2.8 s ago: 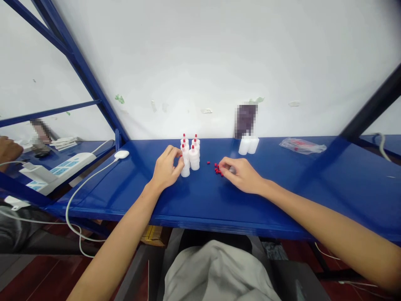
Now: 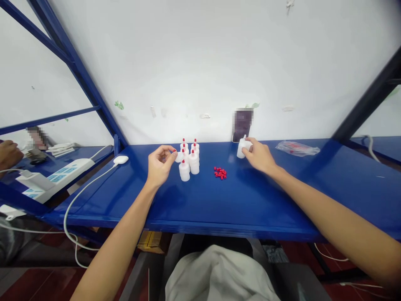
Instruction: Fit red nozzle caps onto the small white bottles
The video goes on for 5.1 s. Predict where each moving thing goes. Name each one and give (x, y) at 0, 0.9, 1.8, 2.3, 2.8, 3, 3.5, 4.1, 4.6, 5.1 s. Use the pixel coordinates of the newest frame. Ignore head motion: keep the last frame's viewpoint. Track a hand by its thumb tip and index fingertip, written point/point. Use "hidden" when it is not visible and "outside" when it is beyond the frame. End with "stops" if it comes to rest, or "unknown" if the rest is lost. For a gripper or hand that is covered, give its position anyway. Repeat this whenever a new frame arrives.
white nozzle cap: hidden hidden (248, 158) (229, 151) (234, 162) (236, 164) (246, 163) hidden hidden hidden
white nozzle cap: hidden hidden (253, 139) (245, 144) (238, 150) (237, 151) (245, 150) (240, 153) (234, 158) (235, 162)
left hand: (177, 151)/(175, 152) (209, 184)/(211, 187) (253, 165)/(249, 157) (234, 154)/(228, 147) (235, 164)/(237, 156) (231, 165)/(234, 155) (220, 167)/(218, 167) (212, 170)/(216, 170) (211, 169)/(216, 169) (223, 164)/(225, 161)
right hand: (244, 148)/(244, 141) (233, 154)/(233, 155) (255, 132)/(256, 134) (248, 137)/(251, 139) (238, 144)/(237, 146) (238, 145)/(233, 147) (241, 144)/(241, 148) (229, 153)/(235, 155) (226, 157)/(225, 155) (225, 168)/(228, 163)

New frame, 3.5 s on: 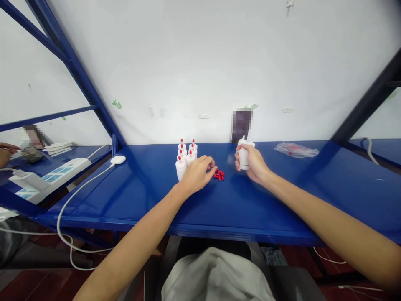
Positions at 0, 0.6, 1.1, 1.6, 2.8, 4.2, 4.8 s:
white nozzle cap: (243, 151) (238, 154) (232, 159) (233, 164) (208, 181) hidden (194, 179)
white nozzle cap: hidden hidden hidden hidden hidden (232, 171) (231, 180)
small red tip cap: hidden hidden hidden (220, 163) (205, 175) hidden (193, 174)
left hand: (218, 169)/(216, 168) (210, 171)/(213, 171) (209, 170)/(213, 170) (220, 165)/(223, 162) (210, 177)/(208, 177) (212, 177)/(213, 177) (233, 174)/(228, 172)
right hand: (239, 145)/(239, 149) (227, 154)/(233, 156) (224, 158)/(223, 156) (222, 170)/(225, 164) (220, 165)/(223, 170) (225, 160)/(229, 172) (221, 167)/(220, 180)

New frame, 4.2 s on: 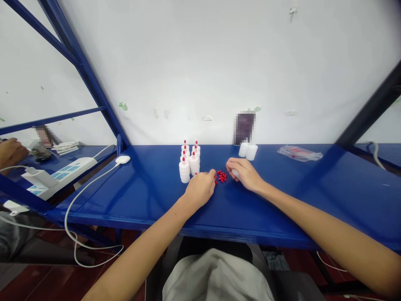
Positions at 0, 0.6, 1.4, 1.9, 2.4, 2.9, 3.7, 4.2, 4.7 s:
white nozzle cap: (235, 173) (234, 181) (198, 175) (196, 175) (196, 175) (196, 175) hidden hidden hidden
white nozzle cap: hidden hidden hidden hidden (233, 181) (227, 178) (198, 174) stops
small red tip cap: hidden hidden (216, 183) (216, 183) (224, 176) (222, 174) (199, 167) (196, 165) (195, 165)
left hand: (215, 178)/(216, 178) (236, 176)/(231, 173) (196, 173)/(196, 171) (212, 186)/(214, 178) (224, 180)/(224, 176) (228, 189)/(232, 184) (200, 171)/(200, 167) (197, 168)/(197, 165) (196, 169)/(196, 165)
right hand: (228, 162)/(232, 173) (224, 169)/(223, 181) (225, 170)/(228, 172) (230, 162)/(227, 171) (226, 169)/(221, 178) (226, 183)/(217, 177) (227, 182)/(222, 178) (223, 180)/(221, 181) (222, 181)/(222, 182)

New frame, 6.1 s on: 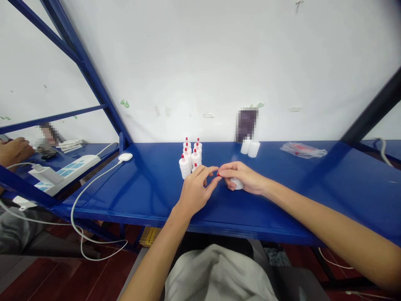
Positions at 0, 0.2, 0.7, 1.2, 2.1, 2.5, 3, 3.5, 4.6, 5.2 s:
white nozzle cap: (237, 183) (237, 185) (233, 190) (226, 177) (196, 165) stops
white nozzle cap: hidden hidden (254, 146) (254, 146) (254, 146) (253, 144) (253, 143) (247, 149) (217, 184) (219, 185)
small red tip cap: (219, 172) (218, 173) (218, 174) (219, 174) (195, 162) stops
small red tip cap: hidden hidden hidden hidden hidden hidden hidden hidden (208, 182) (196, 198)
left hand: (218, 179)/(219, 170) (218, 178)/(220, 173) (228, 187)/(230, 183) (216, 178)/(219, 176) (200, 169)/(201, 163) (223, 189)/(227, 187) (224, 188)/(227, 177) (217, 184)/(219, 186) (206, 181)/(207, 180) (210, 185)/(212, 182)
right hand: (218, 172)/(218, 177) (219, 172)/(220, 178) (228, 184)/(218, 170) (223, 175)/(221, 161) (265, 131)/(268, 119) (255, 135)/(257, 126) (254, 139)/(256, 131) (244, 151)/(242, 151) (211, 187)/(214, 191) (208, 185)/(218, 190)

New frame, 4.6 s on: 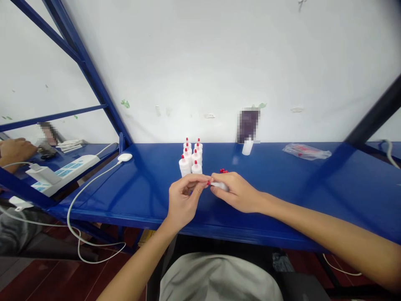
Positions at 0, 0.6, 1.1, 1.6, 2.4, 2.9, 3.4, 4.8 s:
white nozzle cap: (218, 186) (220, 186) (225, 177) (223, 185) (224, 188) (208, 173) (199, 162) (196, 163)
small red tip cap: (209, 183) (196, 200) (187, 213) (195, 201) (217, 189) (200, 169) (193, 155) (194, 156)
left hand: (207, 182)/(208, 182) (211, 186)/(213, 184) (192, 192)/(189, 193) (198, 203)/(197, 204) (217, 193)/(221, 192) (203, 173)/(204, 170) (195, 159)/(194, 158) (214, 181)/(213, 187)
right hand: (212, 189)/(215, 192) (209, 186)/(219, 192) (216, 176)/(218, 180) (214, 189)/(215, 190) (213, 193)/(223, 193) (218, 177)/(222, 185) (233, 155)/(235, 164) (231, 168)/(228, 168)

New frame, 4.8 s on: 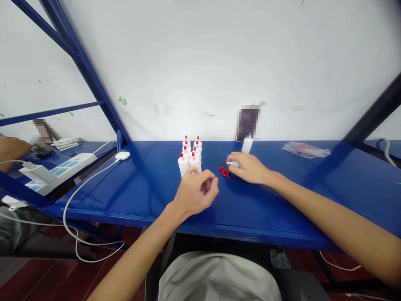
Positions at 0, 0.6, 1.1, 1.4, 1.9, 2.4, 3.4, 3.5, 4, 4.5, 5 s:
white nozzle cap: (233, 164) (227, 174) (225, 184) (220, 192) (201, 189) (187, 187) stops
white nozzle cap: hidden hidden (234, 196) hidden hidden hidden (240, 171) (240, 171) (231, 179) (225, 187) hidden
small red tip cap: hidden (222, 170) (210, 188) (203, 186) (194, 184) (186, 181) stops
small red tip cap: hidden hidden hidden hidden hidden hidden (229, 176) (230, 176) (215, 186) (213, 191) hidden
left hand: (214, 180)/(213, 185) (213, 191)/(208, 198) (213, 193)/(214, 186) (212, 194)/(214, 193) (215, 201)/(217, 201) (191, 184)/(184, 187) (213, 195)/(205, 208) (214, 196)/(209, 206) (215, 193)/(217, 191) (214, 195)/(215, 196) (215, 201)/(216, 197)
right hand: (230, 167)/(227, 166) (224, 177)/(224, 177) (209, 187)/(214, 193) (209, 192)/(224, 197) (209, 201)/(222, 206) (224, 167)/(232, 174) (235, 178)/(227, 178) (235, 177)/(227, 178) (214, 188)/(214, 186) (216, 197)/(221, 195) (214, 198)/(220, 200)

